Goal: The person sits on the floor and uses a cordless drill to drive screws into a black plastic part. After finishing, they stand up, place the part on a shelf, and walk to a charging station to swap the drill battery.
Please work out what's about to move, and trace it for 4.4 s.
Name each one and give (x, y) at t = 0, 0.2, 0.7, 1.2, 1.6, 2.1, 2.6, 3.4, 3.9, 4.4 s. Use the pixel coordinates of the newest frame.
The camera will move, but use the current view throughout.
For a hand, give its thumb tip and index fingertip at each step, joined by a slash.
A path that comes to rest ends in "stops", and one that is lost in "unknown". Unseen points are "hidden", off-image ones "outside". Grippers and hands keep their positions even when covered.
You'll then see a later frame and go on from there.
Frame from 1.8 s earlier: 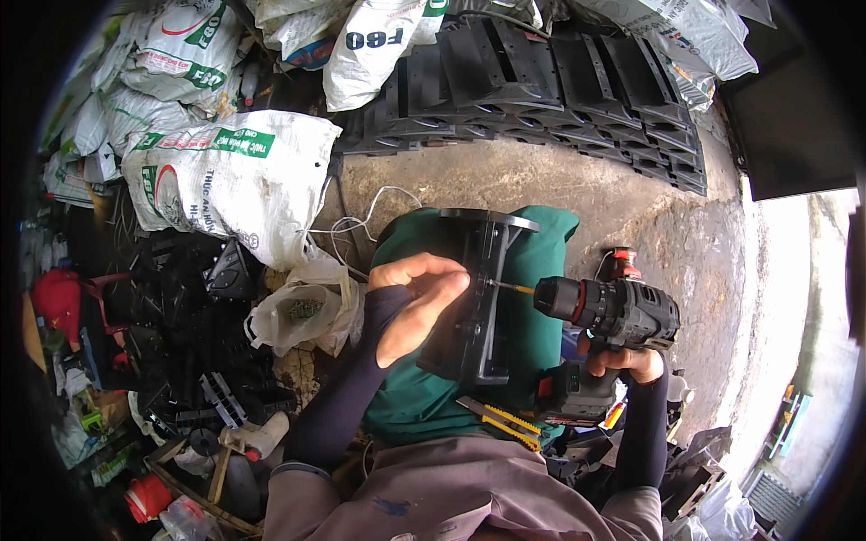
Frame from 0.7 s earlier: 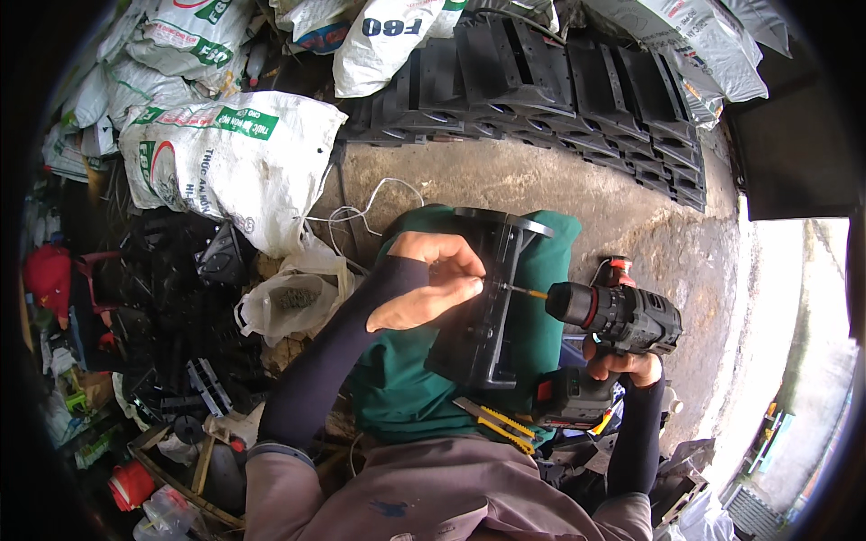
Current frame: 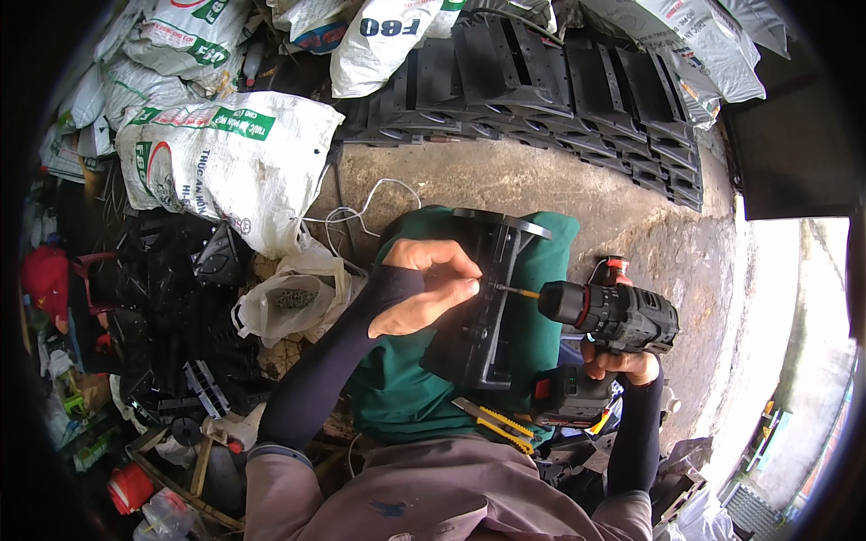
black and red cordless drill: (609, 323) (609, 324) (615, 324) (601, 346) (606, 355) (619, 348) (622, 290) stops
left hand: (476, 286)/(470, 286) (468, 279)/(470, 272) (345, 271)/(354, 254) (399, 188)/(429, 238) (452, 194)/(473, 258) (418, 210)/(439, 212) (426, 227)/(438, 215) (416, 233)/(432, 221) (442, 231)/(449, 242) (466, 229)/(465, 232)
right hand: (599, 367)/(587, 315) (603, 369)/(592, 311) (609, 365)/(595, 311) (587, 376)/(573, 347) (585, 391)/(576, 369) (598, 379)/(592, 346) (611, 319)/(596, 283) (616, 321)/(598, 280) stops

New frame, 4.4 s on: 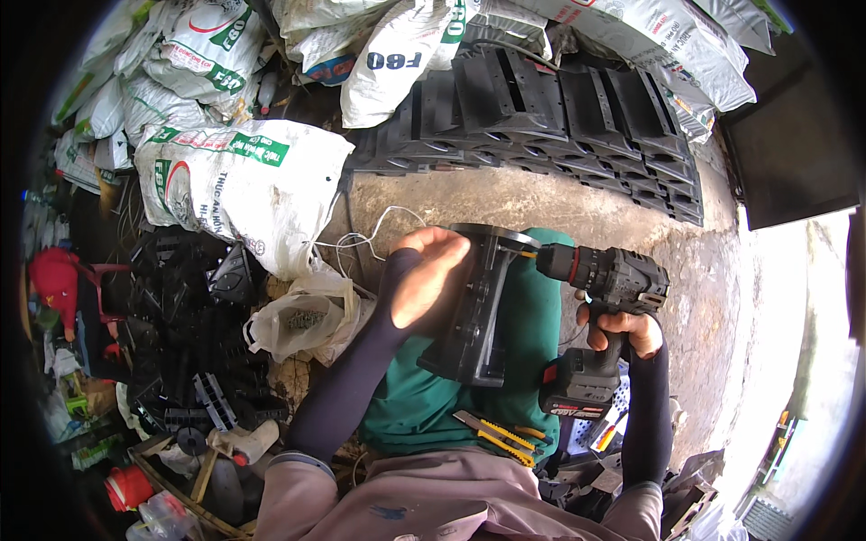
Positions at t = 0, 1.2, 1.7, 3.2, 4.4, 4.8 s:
black and red cordless drill: (609, 292) (608, 289) (607, 286) (605, 291) (610, 375) (603, 374)
left hand: (463, 245)/(462, 248) (470, 247)/(475, 247) (472, 247)/(478, 245) (492, 185)/(484, 221) (446, 331)/(446, 324) (457, 333)/(448, 333)
right hand: (606, 320)/(588, 285) (605, 324)/(585, 287) (600, 317)/(584, 286) (598, 324)/(583, 292) (594, 416)/(590, 365) (590, 414)/(584, 364)

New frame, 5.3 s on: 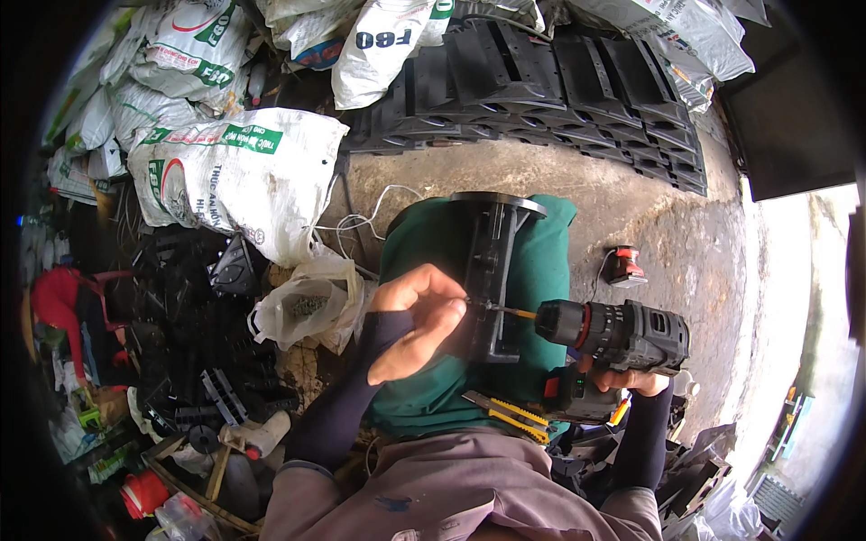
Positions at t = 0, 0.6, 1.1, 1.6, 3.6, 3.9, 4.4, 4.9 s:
black and red cordless drill: (617, 342) (615, 343) (608, 347) (601, 373) (590, 313) (593, 307) stops
black plastic horn-shaped part: (483, 279) (483, 279) (483, 279) (477, 274) (442, 282) (446, 277) stops
left hand: (458, 308)/(456, 301) (455, 306)/(459, 304) (451, 298)/(458, 297) (453, 256)/(483, 276) (430, 240)/(446, 239) (436, 229)/(450, 235) (449, 249)/(460, 247) (450, 253)/(463, 238)
right hand: (601, 382)/(591, 339) (597, 373)/(592, 338) (584, 391)/(579, 354) (585, 391)/(578, 362) (583, 345)/(567, 330) (585, 338)/(569, 319) (593, 334)/(572, 306) (589, 335)/(574, 311)

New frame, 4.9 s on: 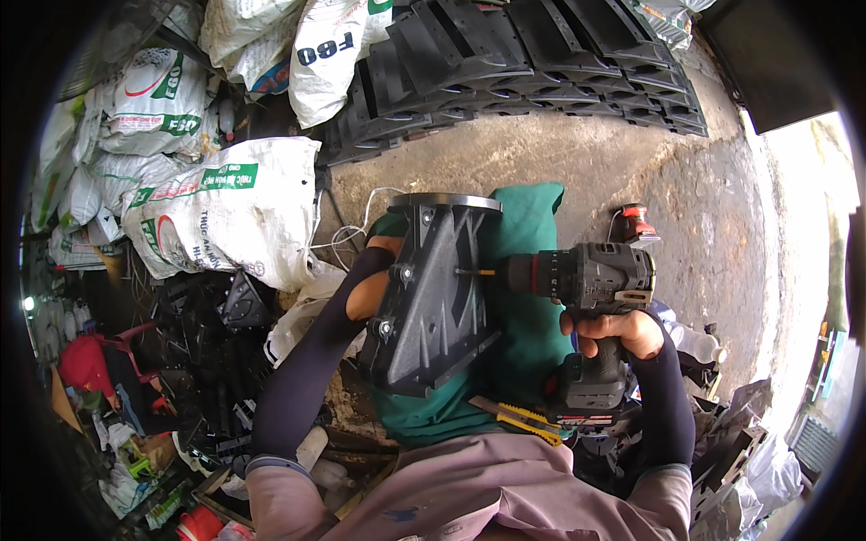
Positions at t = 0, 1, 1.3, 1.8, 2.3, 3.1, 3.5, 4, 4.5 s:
left hand: (420, 265)/(433, 245) (429, 265)/(440, 235) (431, 273)/(441, 244) (434, 266)/(448, 251) (436, 270)/(445, 244) (428, 280)/(438, 248) (428, 271)/(436, 240) (424, 278)/(434, 252) (428, 289)/(438, 267)

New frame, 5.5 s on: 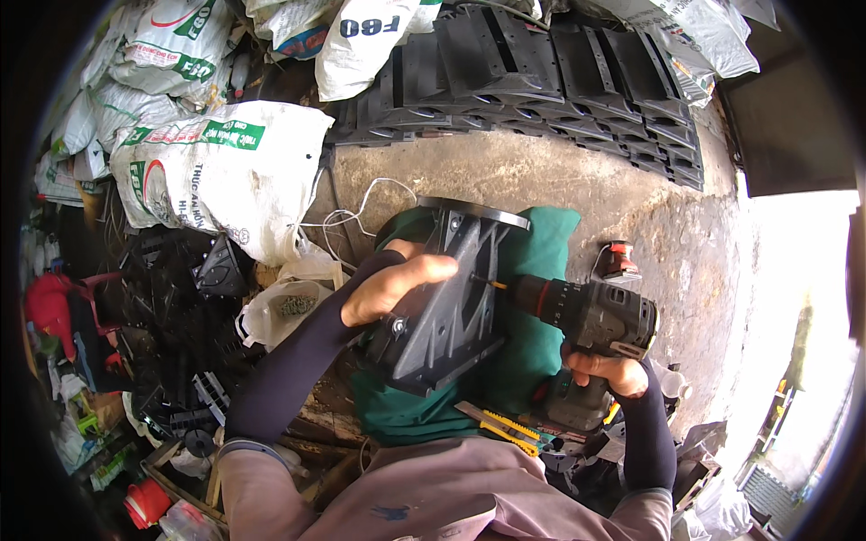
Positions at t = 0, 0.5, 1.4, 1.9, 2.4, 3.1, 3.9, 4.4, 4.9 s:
black and red cordless drill: (591, 327) (590, 335) (584, 338) (574, 325) (581, 320) (596, 317) (574, 319) (582, 320) (574, 319)
black plastic horn-shaped part: (444, 298) (443, 294) (399, 280) (417, 283) (432, 285) (447, 291) (400, 289) (391, 290) (391, 290)
left hand: (444, 265)/(452, 281) (439, 268)/(457, 268) (346, 267)/(357, 268) (376, 263)/(382, 251) (402, 269)/(414, 254) (424, 275)/(437, 257) (368, 282)/(384, 271) (361, 279)/(380, 273) (354, 273)/(378, 272)
right hand: (571, 361)/(564, 330) (568, 368)/(564, 354) (570, 380)/(560, 341) (561, 370)/(550, 330) (569, 361)/(555, 330) (584, 356)/(566, 317) (565, 363)/(549, 335) (579, 360)/(563, 352) (568, 362)/(560, 349)

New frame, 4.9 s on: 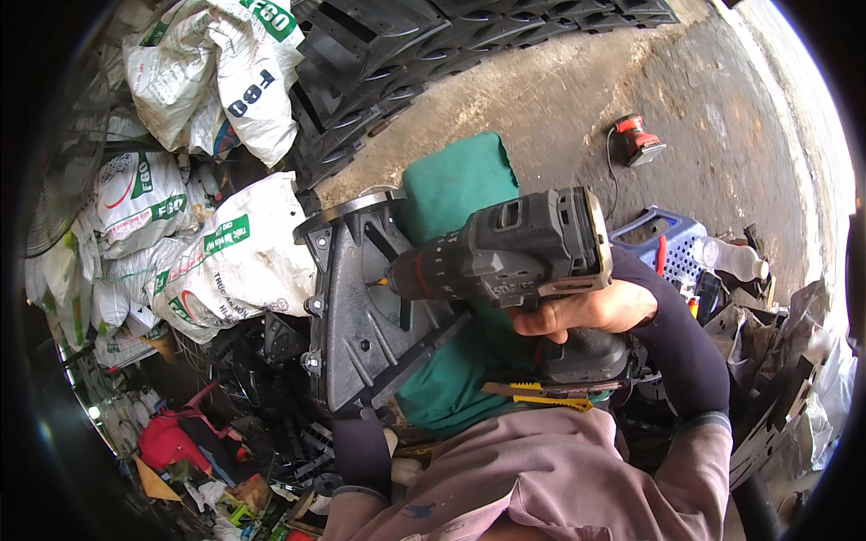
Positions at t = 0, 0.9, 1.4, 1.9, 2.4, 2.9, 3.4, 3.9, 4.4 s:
black and red cordless drill: (517, 266) (519, 278) (571, 277) (630, 227) (627, 221) (676, 222) (707, 260) (694, 267) (677, 233)
black plastic horn-shaped part: (372, 303) (371, 312) (355, 313) (364, 301) (362, 289) stops
left hand: (328, 308)/(352, 294) (309, 256)/(365, 261) (351, 271)/(375, 279) (379, 243)/(392, 278) (371, 239)/(401, 257) (428, 324)/(424, 323) (448, 310)/(443, 313) (442, 307)/(439, 309) (426, 315)/(427, 308)
right hand: (523, 325)/(517, 309) (526, 345)/(513, 309) (566, 319)/(549, 292) (625, 285)/(618, 251) (616, 282)/(625, 248) (637, 262)/(650, 222) (653, 275)/(672, 235) (651, 292)/(673, 255) (645, 278)/(666, 241)

